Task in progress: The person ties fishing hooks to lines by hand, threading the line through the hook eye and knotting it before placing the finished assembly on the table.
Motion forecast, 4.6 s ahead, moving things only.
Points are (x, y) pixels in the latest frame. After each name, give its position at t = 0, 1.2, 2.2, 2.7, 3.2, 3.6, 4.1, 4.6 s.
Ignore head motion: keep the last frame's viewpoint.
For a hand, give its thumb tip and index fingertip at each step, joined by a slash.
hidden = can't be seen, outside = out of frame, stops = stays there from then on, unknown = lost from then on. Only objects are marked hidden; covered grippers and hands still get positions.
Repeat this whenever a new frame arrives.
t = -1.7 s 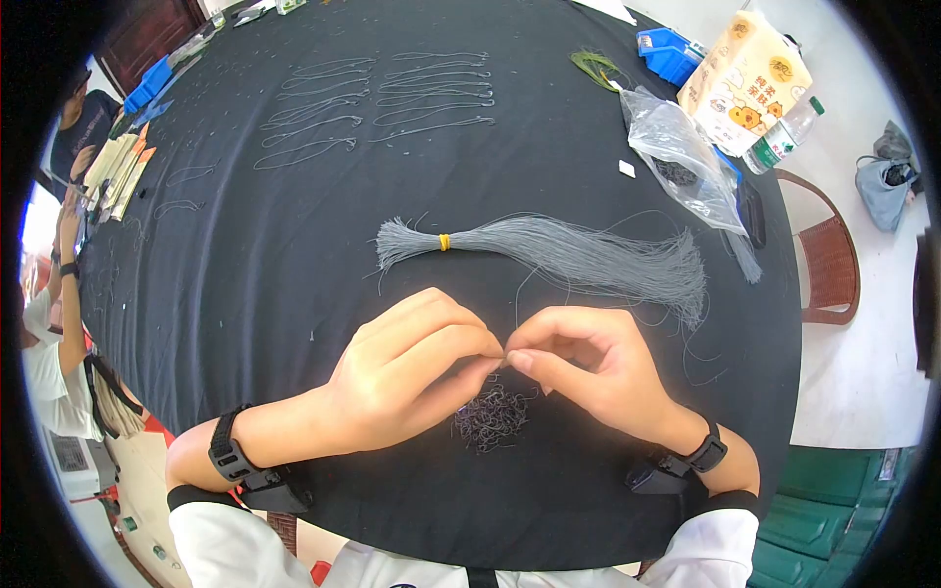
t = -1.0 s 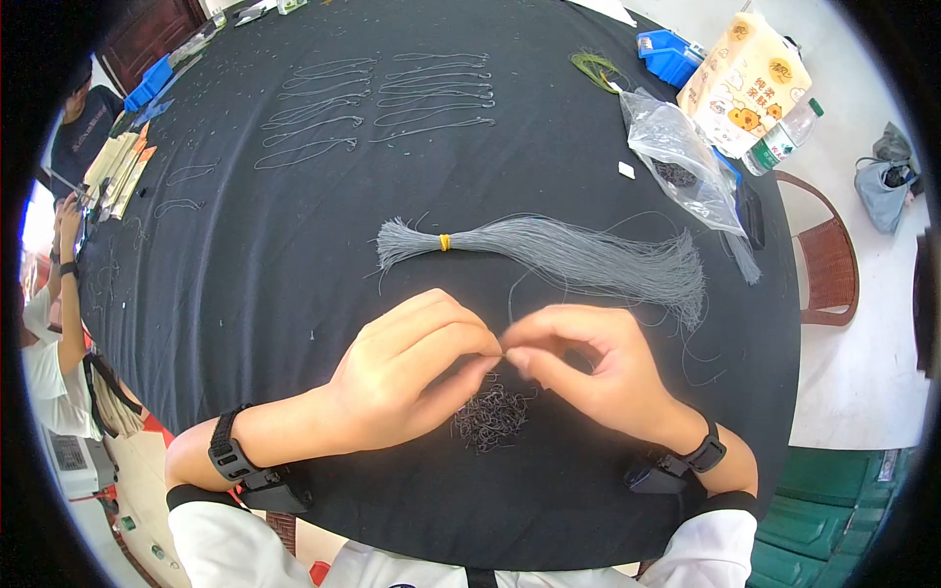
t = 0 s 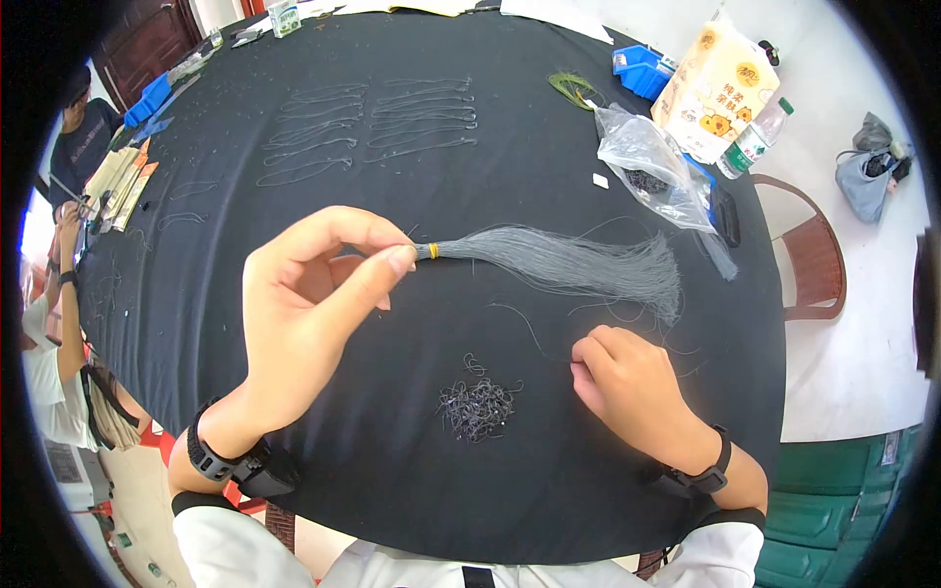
thin gray fishing line: (473, 273) (387, 200) (403, 221) (417, 219) (450, 313) (430, 376) (483, 329) (516, 335)
small dark fishing hook: (415, 251) (285, 157) (336, 193) (347, 199) (422, 240) (461, 265) (480, 325) (493, 346)
left hand: (400, 259)/(407, 248) (249, 167)/(282, 169) (301, 195)/(322, 204) (315, 203)/(337, 206) (393, 240)/(411, 240) (436, 268)/(452, 265) (462, 333)/(472, 323) (476, 356)/(484, 346)
right hand: (581, 372)/(588, 363) (585, 365)/(588, 355) (564, 360)/(557, 346) (553, 361)/(543, 348) (513, 376)/(492, 354) (488, 379)/(467, 353) (500, 337)/(498, 323) (560, 327)/(558, 316)

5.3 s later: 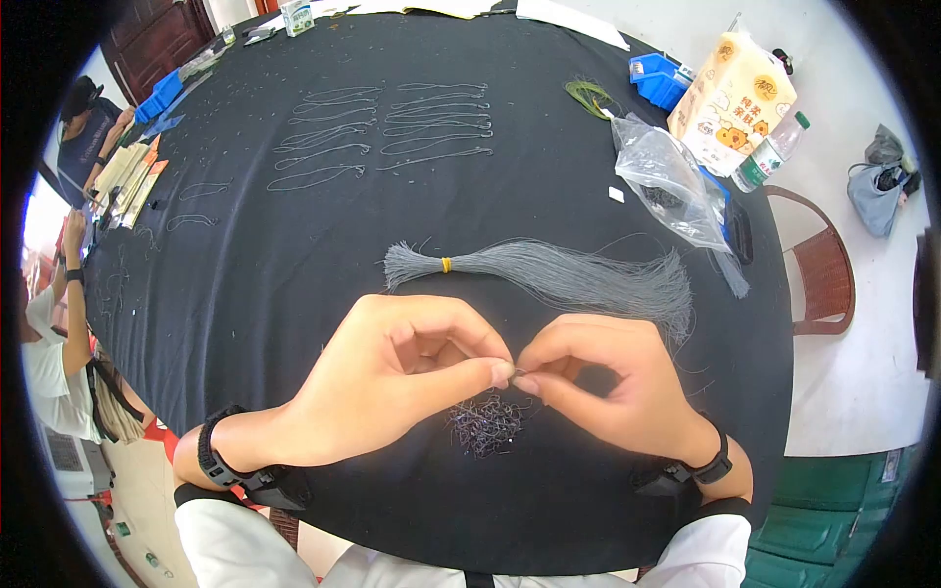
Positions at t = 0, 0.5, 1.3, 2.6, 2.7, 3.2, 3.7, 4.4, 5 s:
thin gray fishing line: (516, 375) (531, 377) (518, 379) (533, 397) (528, 399) (517, 358) (508, 356) (518, 340) (514, 346)
small dark fishing hook: (515, 369) (516, 365) (517, 373) (516, 370) (518, 369) (512, 345) (513, 340) (508, 328) (513, 340)
left hand: (496, 378)/(505, 367) (504, 370)/(507, 360) (500, 381)/(506, 375) (499, 380)/(503, 368) (503, 379)/(506, 369) (496, 354)/(501, 345) (497, 342)/(503, 343) (481, 340)/(487, 328) (486, 352)/(490, 339)
right hand: (522, 390)/(516, 368) (514, 385)/(508, 366) (536, 386)/(537, 369) (533, 361)/(518, 359) (528, 366)/(511, 368) (525, 365)/(502, 383) (497, 389)/(467, 393) (517, 369)/(505, 370) (519, 376)/(513, 367)

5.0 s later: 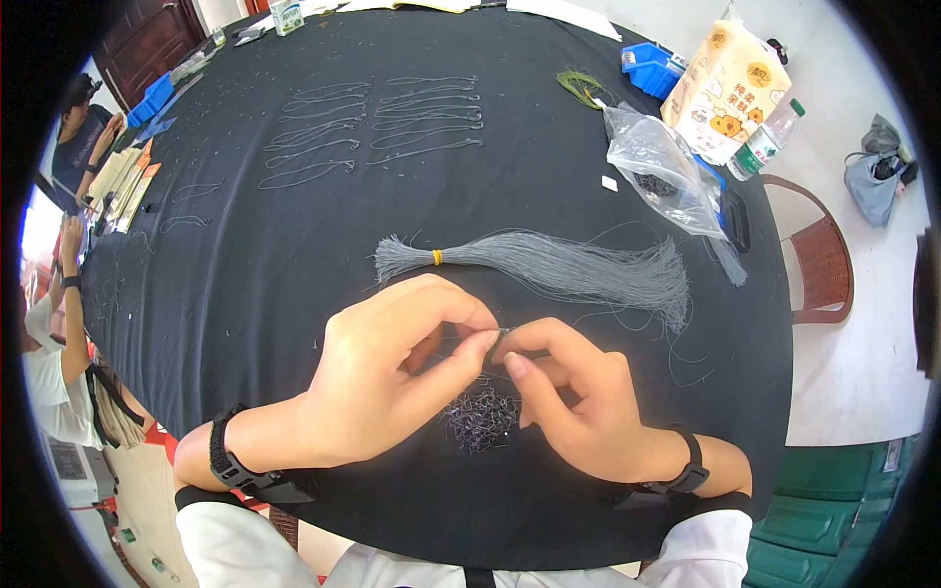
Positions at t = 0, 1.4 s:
thin gray fishing line: (504, 337) (514, 356)
small dark fishing hook: (503, 331) (513, 353)
left hand: (476, 343)/(479, 330) (482, 360)/(497, 348)
right hand: (510, 368)/(504, 358) (533, 359)/(532, 331)

